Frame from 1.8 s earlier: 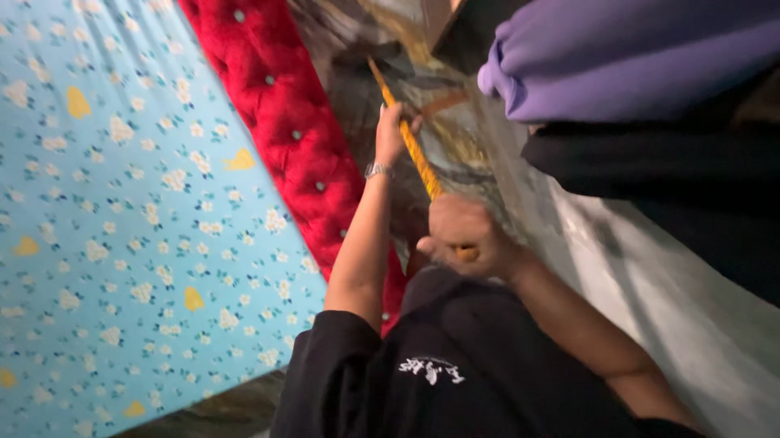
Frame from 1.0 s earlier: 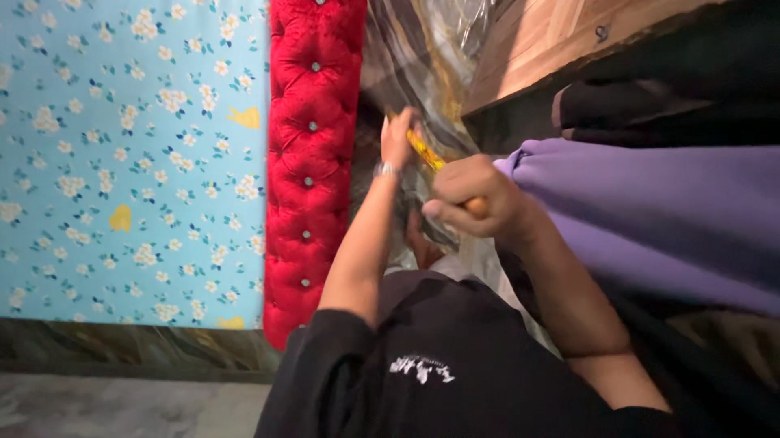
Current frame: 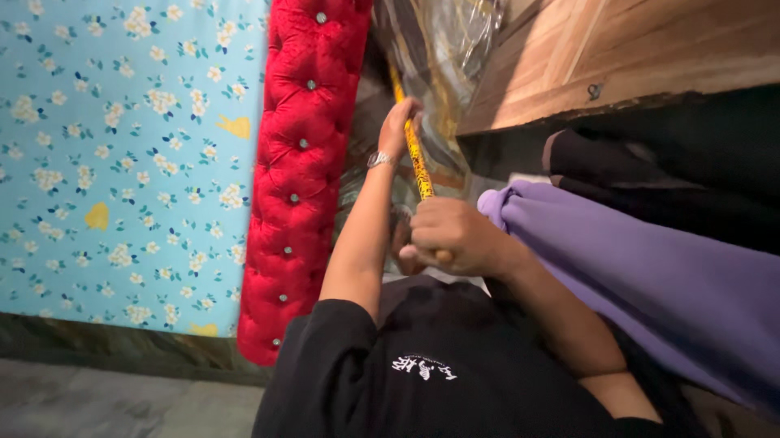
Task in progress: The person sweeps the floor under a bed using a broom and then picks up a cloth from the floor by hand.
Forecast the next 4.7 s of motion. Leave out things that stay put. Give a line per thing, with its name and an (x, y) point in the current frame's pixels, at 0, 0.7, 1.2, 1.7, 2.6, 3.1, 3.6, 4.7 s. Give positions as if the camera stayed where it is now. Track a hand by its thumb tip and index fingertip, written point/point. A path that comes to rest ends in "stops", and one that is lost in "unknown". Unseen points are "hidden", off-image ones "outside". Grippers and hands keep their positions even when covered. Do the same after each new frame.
broom with yellow patterned handle: (409, 134) (447, 175) (485, 154) (448, 109) (440, 113) (483, 75) (457, 100) (401, 18)
left hand: (420, 114)/(418, 107) (448, 167)/(448, 160) (487, 165)/(473, 156) (447, 125)/(446, 122) (439, 133)/(429, 132) (486, 100)/(473, 96) (452, 120)/(449, 117) (418, 37)/(410, 34)
right hand: (405, 253)/(435, 245) (471, 237)/(499, 251) (543, 261)/(562, 280) (429, 143)/(461, 173) (444, 120)/(463, 143) (512, 109)/(517, 136) (456, 105)/(476, 138) (350, 54)/(380, 69)

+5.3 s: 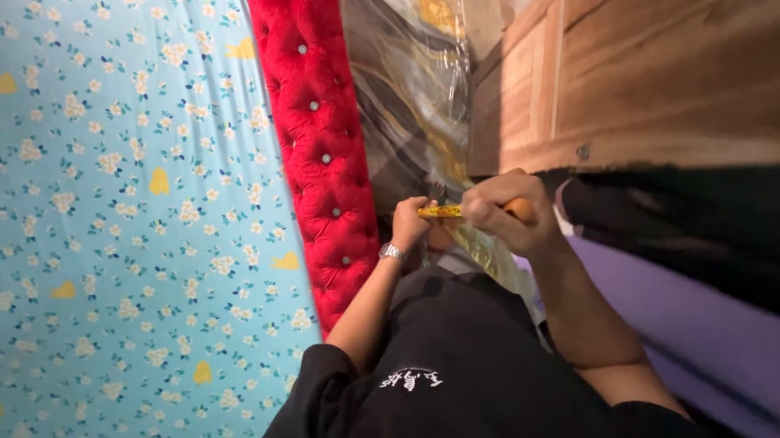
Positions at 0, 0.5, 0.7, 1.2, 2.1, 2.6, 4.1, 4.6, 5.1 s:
broom with yellow patterned handle: (427, 212) (413, 71) (444, 44) (462, 47) outside outside outside outside outside
left hand: (437, 203)/(428, 206) (422, 75)/(411, 78) (446, 59)/(433, 69) (465, 69)/(453, 66) (483, 31)/(470, 34) (488, 2)/outside outside outside outside
right hand: (471, 206)/(486, 227) (426, 116)/(456, 114) (499, 41)/(511, 50) (484, 23)/(527, 31) outside outside outside outside outside

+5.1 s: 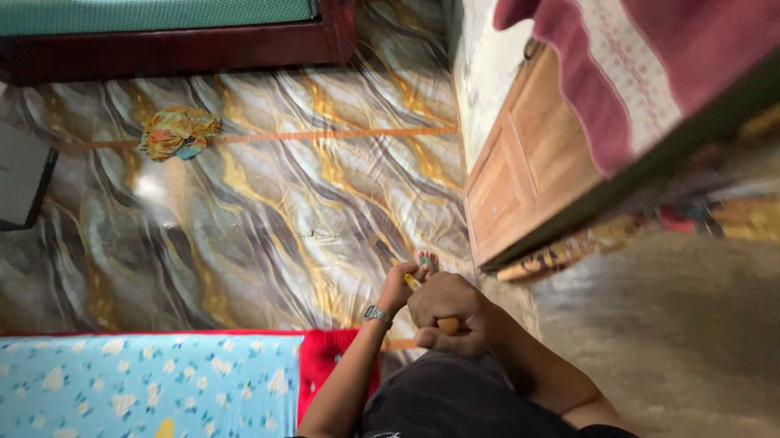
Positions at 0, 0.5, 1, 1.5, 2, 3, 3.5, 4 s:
broom with yellow patterned handle: (411, 281) (426, 93) outside outside outside outside outside outside
left hand: (429, 270)/(414, 280) (428, 144)/(426, 135) (426, 54)/(426, 48) outside outside outside outside outside
right hand: (415, 339)/(441, 332) (446, 12)/(454, 22) outside outside outside outside outside outside

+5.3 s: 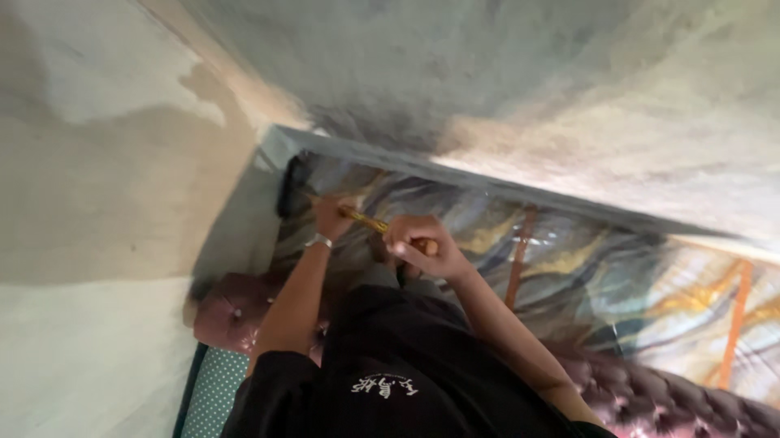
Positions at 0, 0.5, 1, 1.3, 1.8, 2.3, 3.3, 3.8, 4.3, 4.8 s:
broom with yellow patterned handle: (350, 213) (438, 236) (364, 239) (395, 231) (461, 240) (394, 215) (382, 218) (378, 216) (395, 209) (430, 220)
left hand: (360, 208)/(355, 205) (451, 233)/(443, 234) (374, 228)/(363, 232) (401, 223)/(389, 228) (458, 241)/(447, 237) (392, 229)/(383, 213) (515, 382)/(564, 322) outside (400, 200)/(405, 177) (434, 223)/(426, 223)
right hand: (396, 246)/(404, 257) (450, 268)/(469, 290) (390, 281)/(413, 293) (429, 260)/(437, 283) (508, 286)/(513, 303) (429, 231)/(439, 250) (433, 215)/(449, 240) (432, 212)/(439, 236) (422, 212)/(430, 234) (478, 250)/(483, 271)

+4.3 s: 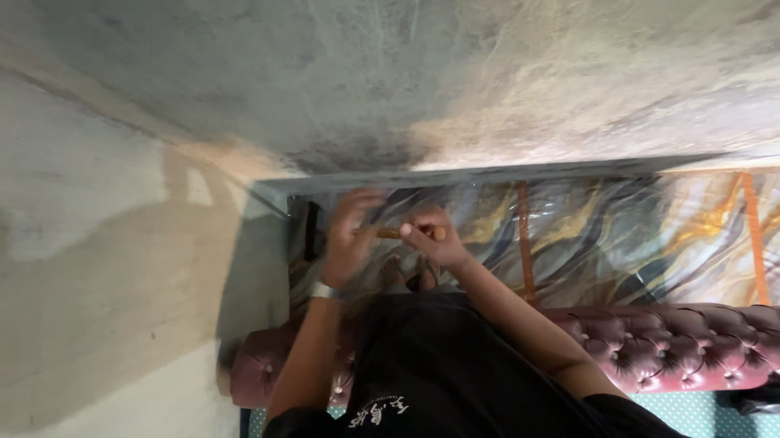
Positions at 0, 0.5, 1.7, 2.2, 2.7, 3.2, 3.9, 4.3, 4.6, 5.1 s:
broom with yellow patterned handle: (378, 232) (419, 230) (462, 229) (391, 245) (442, 222) (409, 244) (478, 224) (407, 240) (364, 233) (481, 227)
left hand: (380, 223)/(378, 201) (427, 230)/(420, 232) (477, 231)/(465, 235) (396, 239)/(386, 243) (456, 230)/(456, 229) (421, 241)/(400, 249) (494, 233)/(484, 234) (418, 239)/(403, 251) (369, 233)/(358, 238) (498, 234)/(484, 236)
right hand: (403, 228)/(417, 245) (462, 248)/(473, 265) (451, 253)/(480, 270) (406, 277)/(437, 281) (451, 242)/(476, 256) (423, 304)/(463, 291) (434, 264)/(461, 268) (418, 317)/(448, 301) (391, 250)/(424, 256) (439, 271)/(468, 275)

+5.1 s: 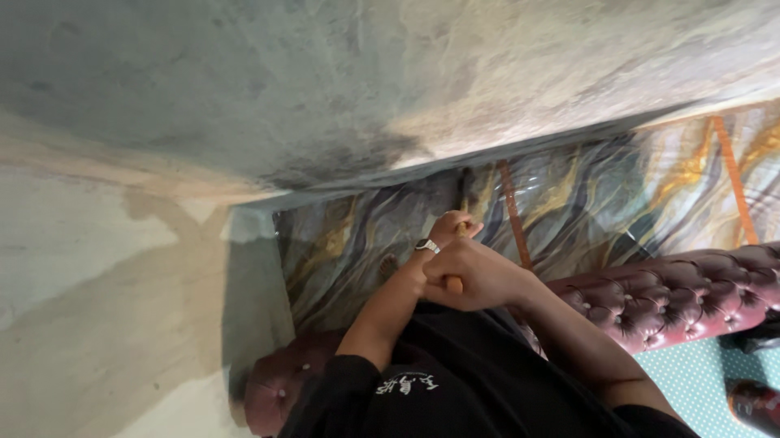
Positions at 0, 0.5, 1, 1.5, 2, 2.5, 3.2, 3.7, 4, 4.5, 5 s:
broom with yellow patterned handle: (462, 227) (349, 270) (445, 234) (372, 269) (413, 235) (421, 250) (453, 224) (396, 258) (343, 255) (464, 226) (349, 264)
left hand: (481, 227)/(468, 230) (360, 255)/(348, 266) (465, 230)/(452, 231) (385, 256)/(374, 260) (426, 237)/(421, 227) (441, 243)/(425, 247) (472, 223)/(460, 225) (407, 258)/(392, 259) (353, 249)/(341, 260) (487, 225)/(471, 230) (360, 253)/(350, 263)
right hand: (424, 289)/(453, 288) (367, 321)/(408, 311) (422, 283)/(450, 291) (397, 336)/(441, 326) (413, 276)/(442, 284) (432, 333)/(470, 318) (440, 264)/(472, 272) (425, 312)/(467, 302) (370, 285)/(402, 277) (424, 283)/(461, 277) (386, 302)/(420, 293)

